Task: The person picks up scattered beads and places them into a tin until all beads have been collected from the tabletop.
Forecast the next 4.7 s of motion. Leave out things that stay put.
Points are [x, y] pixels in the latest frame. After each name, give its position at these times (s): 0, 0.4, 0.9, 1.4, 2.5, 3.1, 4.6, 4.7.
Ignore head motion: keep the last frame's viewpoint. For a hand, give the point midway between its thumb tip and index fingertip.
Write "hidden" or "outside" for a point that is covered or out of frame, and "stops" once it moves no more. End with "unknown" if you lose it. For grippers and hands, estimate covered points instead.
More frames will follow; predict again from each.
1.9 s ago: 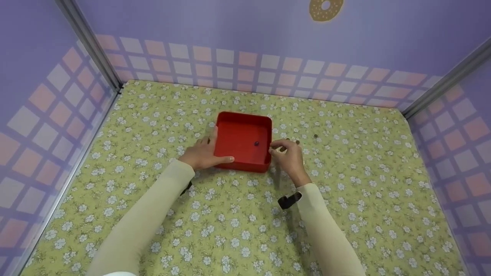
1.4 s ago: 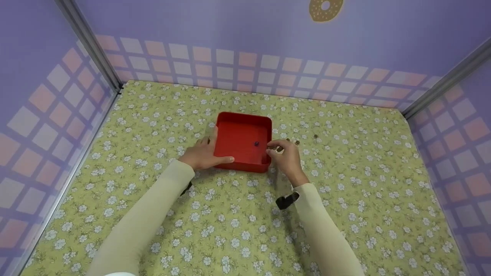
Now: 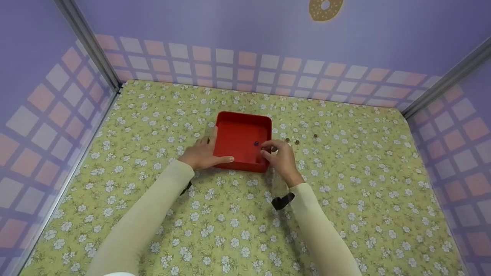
dark green glass bead: [261, 149] [264, 131] stops
right hand: [258, 146] [258, 146] [260, 145] [262, 144] [271, 143] [272, 143] [278, 142] [278, 142]

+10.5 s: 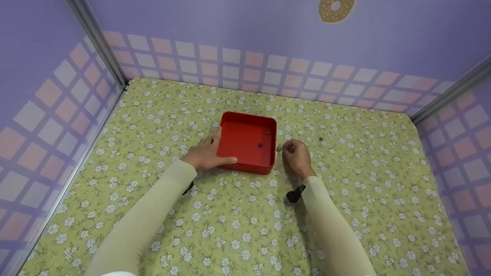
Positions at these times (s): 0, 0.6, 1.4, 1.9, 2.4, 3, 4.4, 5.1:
right hand: [280, 146] [282, 146] [282, 145] [282, 143] [283, 141] [282, 139] [277, 134] [275, 136]

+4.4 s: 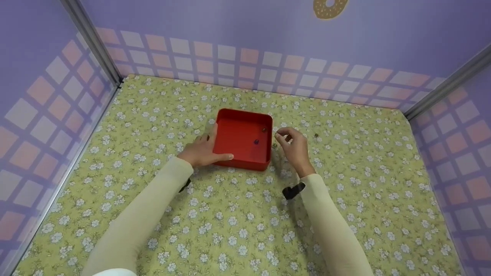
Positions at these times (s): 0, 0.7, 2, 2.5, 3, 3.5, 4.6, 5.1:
yellow glass bead: [276, 133] [273, 134] [269, 135] [267, 136] [264, 137] [260, 134] stops
right hand: [273, 131] [270, 132] [268, 133] [266, 134] [263, 135] [265, 135] [273, 134] [277, 134]

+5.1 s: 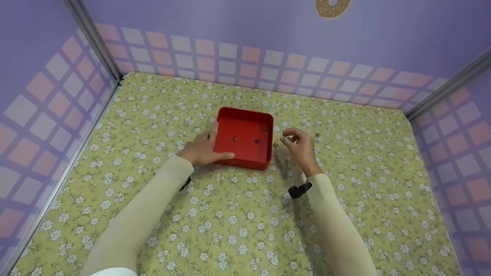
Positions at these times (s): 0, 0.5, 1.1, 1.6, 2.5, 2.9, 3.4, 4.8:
right hand: [278, 133] [284, 131] [295, 129] [307, 130] [314, 134] stops

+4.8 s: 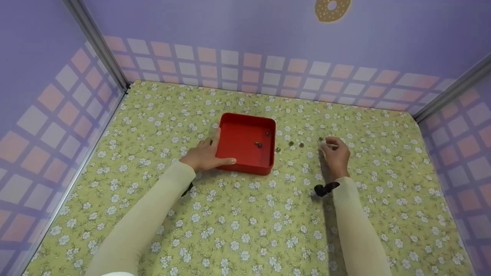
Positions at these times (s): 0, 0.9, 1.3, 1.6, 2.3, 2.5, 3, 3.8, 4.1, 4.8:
brownish glass bead: [321, 139] [320, 139] [320, 139] [319, 139] [319, 139] [319, 139] [317, 138] [308, 131] [304, 130] [296, 131]
right hand: [321, 138] [318, 135] [317, 136] [317, 136] [316, 136] [316, 136] [313, 134] [304, 128] [301, 127] [293, 128]

